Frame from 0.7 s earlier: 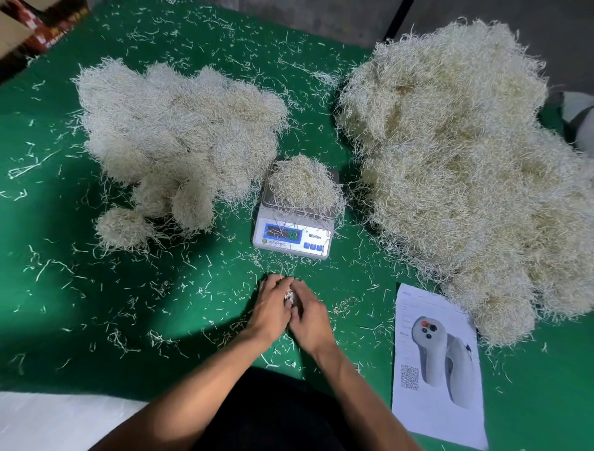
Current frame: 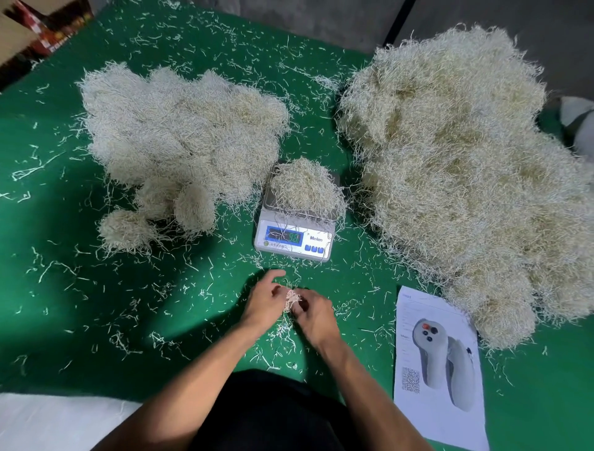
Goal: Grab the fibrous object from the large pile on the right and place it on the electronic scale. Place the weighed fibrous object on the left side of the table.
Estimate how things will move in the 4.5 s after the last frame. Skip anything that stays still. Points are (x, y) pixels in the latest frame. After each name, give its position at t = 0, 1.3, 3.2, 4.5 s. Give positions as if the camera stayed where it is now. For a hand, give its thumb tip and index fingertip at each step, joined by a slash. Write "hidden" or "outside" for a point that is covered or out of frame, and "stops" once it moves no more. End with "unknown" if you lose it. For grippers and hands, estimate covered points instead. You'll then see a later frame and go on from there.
ball of pale shredded fibers: (304, 189) (304, 189) (249, 133) (217, 91)
left hand: (283, 291)/(285, 270) (262, 277)/(269, 260) (248, 120)/(271, 135) (174, 120)/(198, 133)
right hand: (297, 304)/(296, 291) (341, 202)/(336, 201) (260, 135)/(243, 111) (231, 22)/(235, 47)

